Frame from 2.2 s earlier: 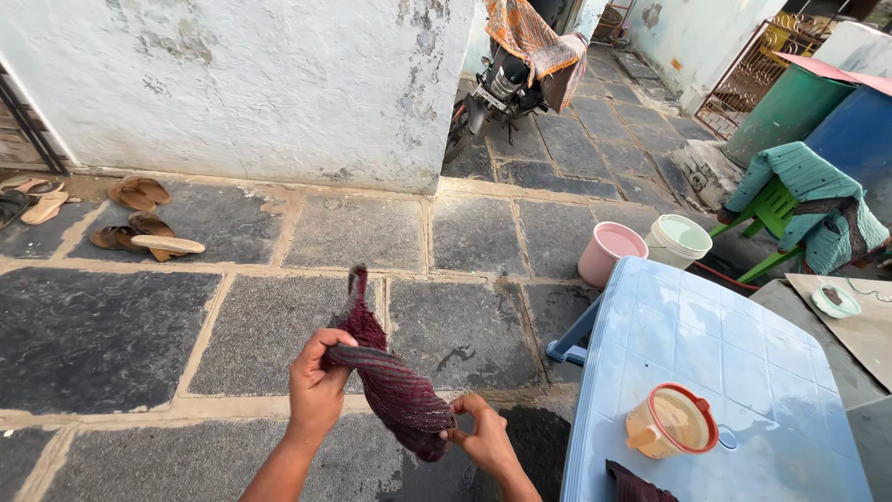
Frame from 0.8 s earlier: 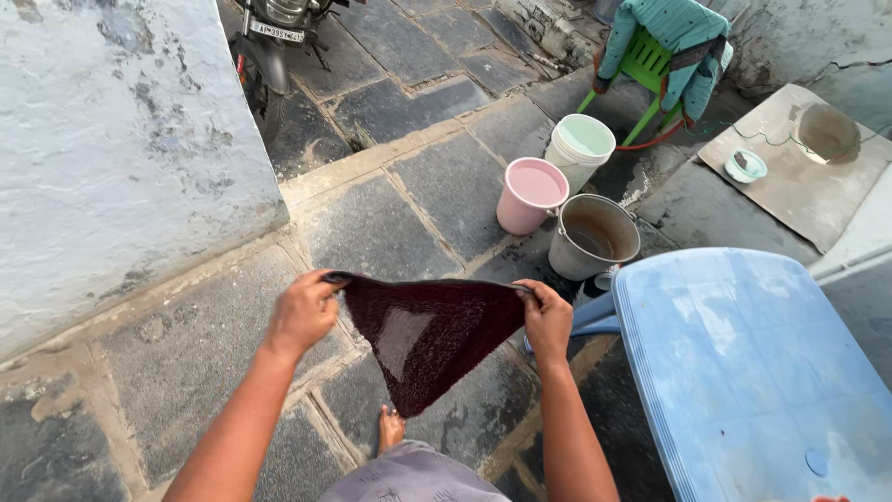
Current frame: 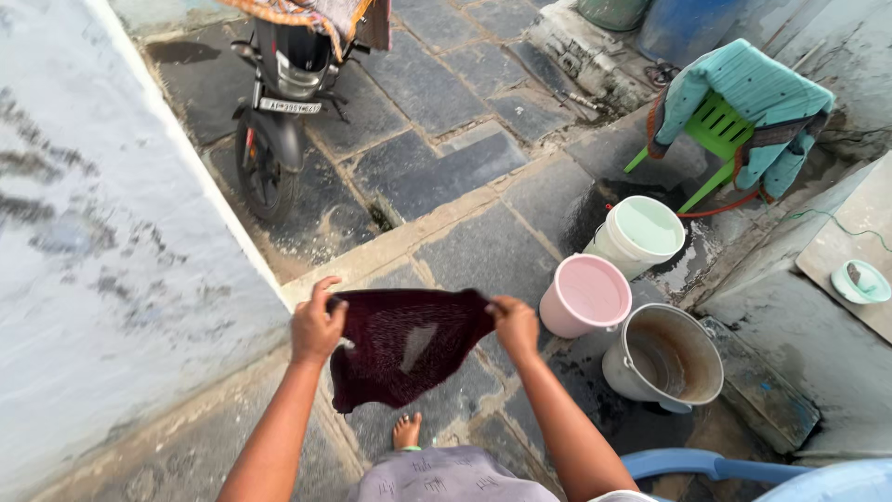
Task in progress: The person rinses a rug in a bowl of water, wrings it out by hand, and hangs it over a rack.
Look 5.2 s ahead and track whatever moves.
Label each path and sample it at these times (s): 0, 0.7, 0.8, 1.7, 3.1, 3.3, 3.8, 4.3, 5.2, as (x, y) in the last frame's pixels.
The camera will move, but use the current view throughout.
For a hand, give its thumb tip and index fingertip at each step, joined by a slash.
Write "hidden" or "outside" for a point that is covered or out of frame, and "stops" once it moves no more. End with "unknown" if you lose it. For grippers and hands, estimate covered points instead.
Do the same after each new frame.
maroon rug with beige centre: (404, 343) (490, 134) (481, 119) (528, 33) outside outside outside outside outside
left hand: (343, 305)/(334, 283) (449, 92)/(446, 94) (445, 68)/(442, 69) (503, 10)/(500, 11) outside outside outside outside outside
right hand: (488, 306)/(489, 300) (546, 138)/(549, 135) (531, 137)/(533, 133) (559, 37)/(560, 33) outside outside outside outside outside

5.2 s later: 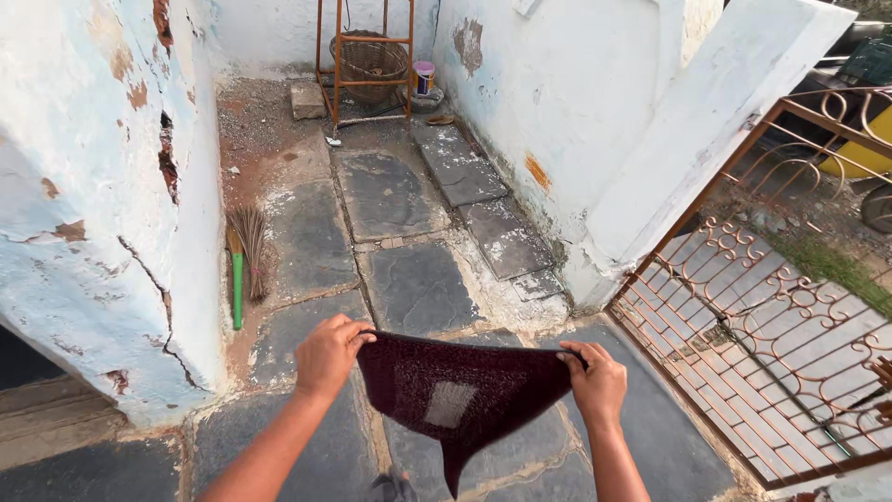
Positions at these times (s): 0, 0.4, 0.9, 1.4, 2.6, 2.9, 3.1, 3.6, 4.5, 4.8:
maroon rug with beige centre: (454, 397) (430, 242) (436, 155) (424, 110) (395, 8) outside outside outside outside outside
left hand: (370, 336)/(369, 326) (370, 197)/(370, 193) (395, 114)/(392, 112) (389, 84)/(385, 84) outside outside outside outside outside outside
right hand: (562, 353)/(566, 342) (510, 200)/(511, 197) (497, 126)/(502, 125) (469, 88)/(474, 87) outside outside outside outside outside outside

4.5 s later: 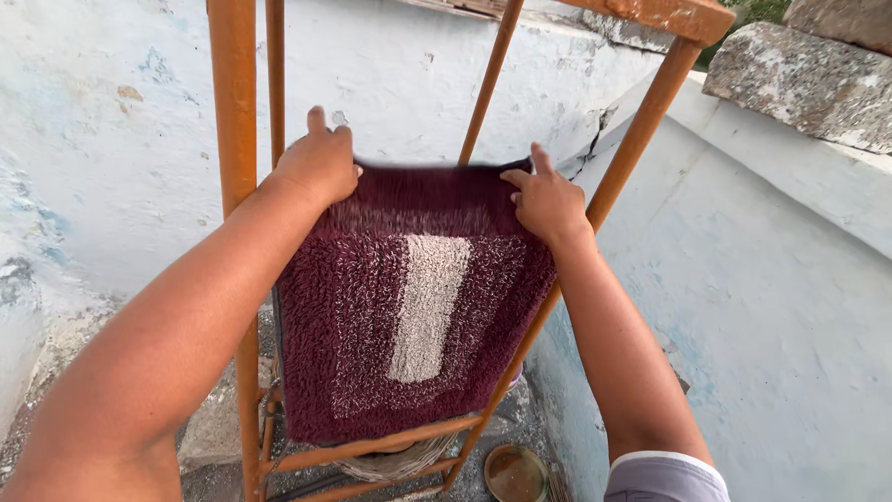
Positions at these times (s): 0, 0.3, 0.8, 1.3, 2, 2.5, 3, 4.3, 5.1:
maroon rug with beige centre: (418, 293) (424, 324) (412, 320) (417, 320) (420, 297) (420, 297) (420, 297) (420, 297) hidden
left hand: (357, 171)/(339, 138) (339, 255)/(329, 236) (290, 320)/(270, 308) (282, 247)/(263, 250) outside/(175, 499) outside unknown
right hand: (517, 201)/(506, 179) (565, 271)/(564, 262) (552, 298)/(552, 292) (570, 235)/(572, 246) (536, 455)/(543, 443) outside outside outside (276, 467)/(271, 469)

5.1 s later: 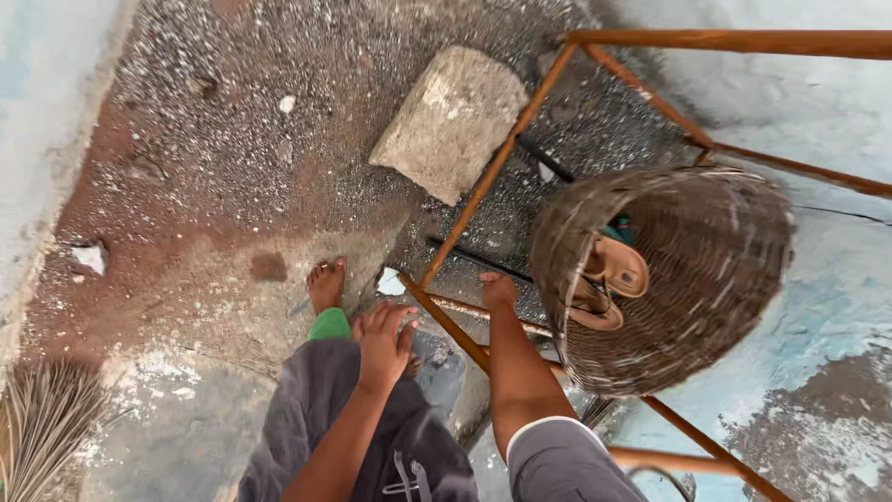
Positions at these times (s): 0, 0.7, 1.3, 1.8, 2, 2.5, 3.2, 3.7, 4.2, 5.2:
black pipe: (481, 261) (482, 264) (503, 251) (489, 230) (477, 235) (487, 256) (493, 253) (494, 256) (508, 238) (506, 236)
wicker basket: (659, 276) (659, 276) (659, 276) (659, 276) (659, 276) (659, 276) (669, 262) (656, 257) (672, 248) (665, 262)
left hand: (413, 323)/(412, 309) (429, 280)/(417, 266) (451, 281)/(435, 268) (459, 287)/(444, 273) (455, 282)/(442, 268) (488, 282)/(482, 270) (492, 252)/(492, 247) (493, 258)/(494, 254) (509, 241)/(511, 238) (511, 242)/(504, 235)
right hand: (486, 281)/(478, 275) (444, 252)/(446, 247) (480, 247)/(487, 235) (460, 228)/(461, 217) (438, 252)/(435, 227) (464, 240)/(462, 216) (612, 305)/(599, 288) (601, 275)/(669, 242) (607, 276)/(648, 232) (569, 297)/(613, 266)

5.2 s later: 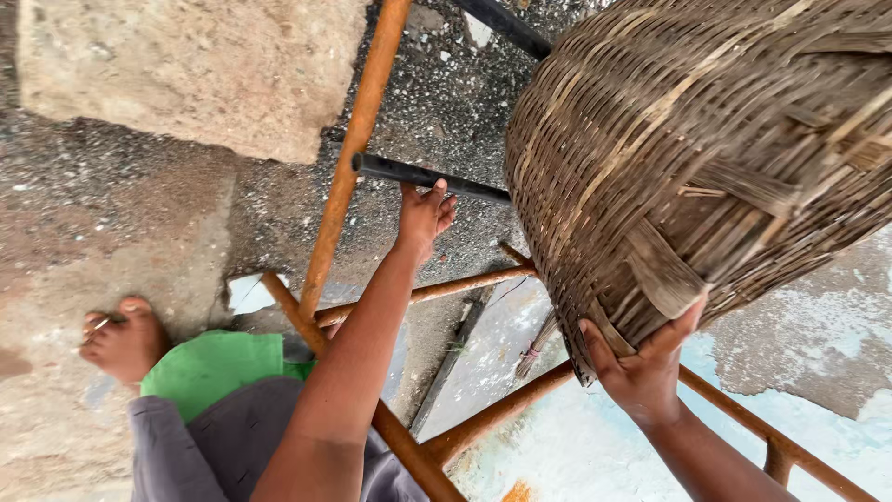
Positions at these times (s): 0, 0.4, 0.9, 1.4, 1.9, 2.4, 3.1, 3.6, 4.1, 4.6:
left hand: (443, 184)/(426, 167) (374, 270)/(351, 243) outside unknown
right hand: (585, 326)/(698, 291) (571, 316)/(832, 309) unknown

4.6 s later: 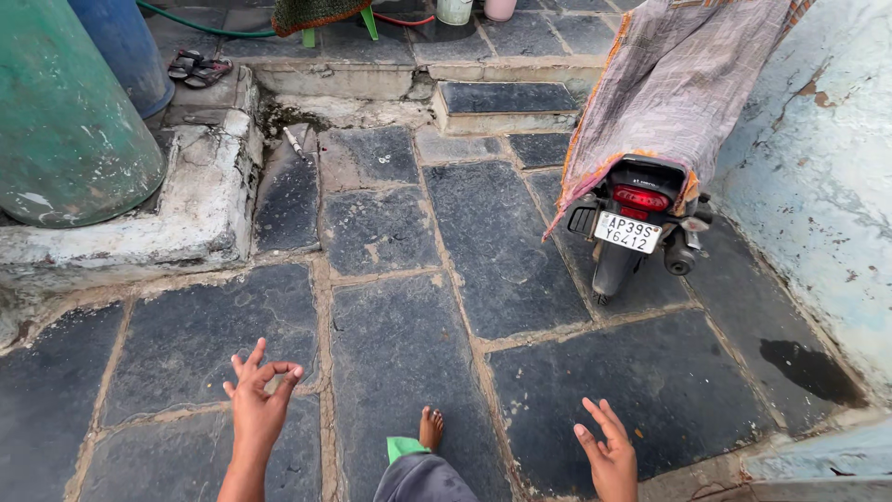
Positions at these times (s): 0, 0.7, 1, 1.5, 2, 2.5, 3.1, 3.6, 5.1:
left hand: (301, 372)/(297, 368) (311, 185)/(306, 181) (325, 110)/(322, 109) (432, 27)/(431, 27) (428, 5)/(425, 6) outside outside outside outside
right hand: (578, 425)/(586, 403) (511, 159)/(515, 149) (521, 106)/(527, 98) (566, 102)/(573, 102) (557, 6)/(561, 9) outside outside outside outside

